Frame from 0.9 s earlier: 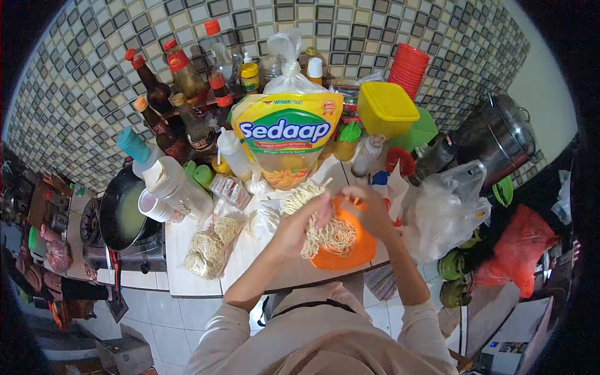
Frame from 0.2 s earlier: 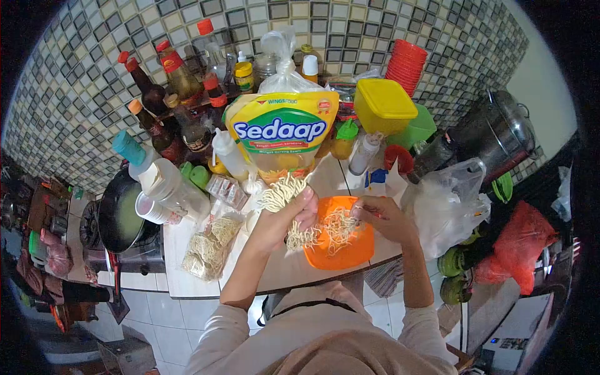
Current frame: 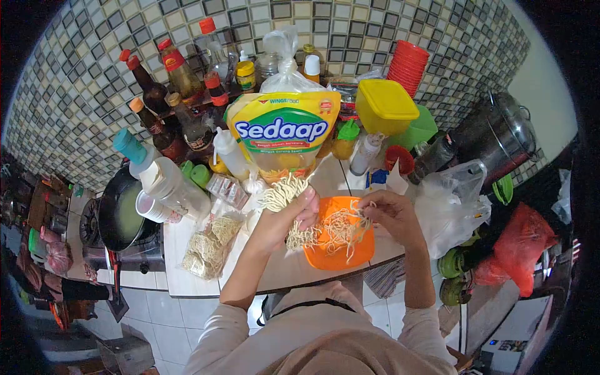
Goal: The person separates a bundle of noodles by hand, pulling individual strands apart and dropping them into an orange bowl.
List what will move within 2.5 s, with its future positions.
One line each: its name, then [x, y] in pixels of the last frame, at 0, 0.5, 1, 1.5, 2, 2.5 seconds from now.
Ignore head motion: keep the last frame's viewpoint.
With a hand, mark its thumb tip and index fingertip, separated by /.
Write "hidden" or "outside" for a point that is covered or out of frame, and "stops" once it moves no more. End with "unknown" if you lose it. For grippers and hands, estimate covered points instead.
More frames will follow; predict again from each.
bundle of pale yellow noodles: [292, 206] [296, 208] [294, 209] [294, 209] [294, 210] [311, 210]
left hand: [309, 189]/[312, 209] [311, 190]/[317, 208] [310, 190]/[310, 211] [313, 193]/[318, 211] [310, 195]/[314, 212] [325, 199]/[340, 211]
right hand: [365, 212]/[362, 207] [330, 241]/[330, 222] [348, 226]/[348, 225] [348, 220]/[351, 214] [337, 245]/[337, 239] [354, 219]/[345, 205]

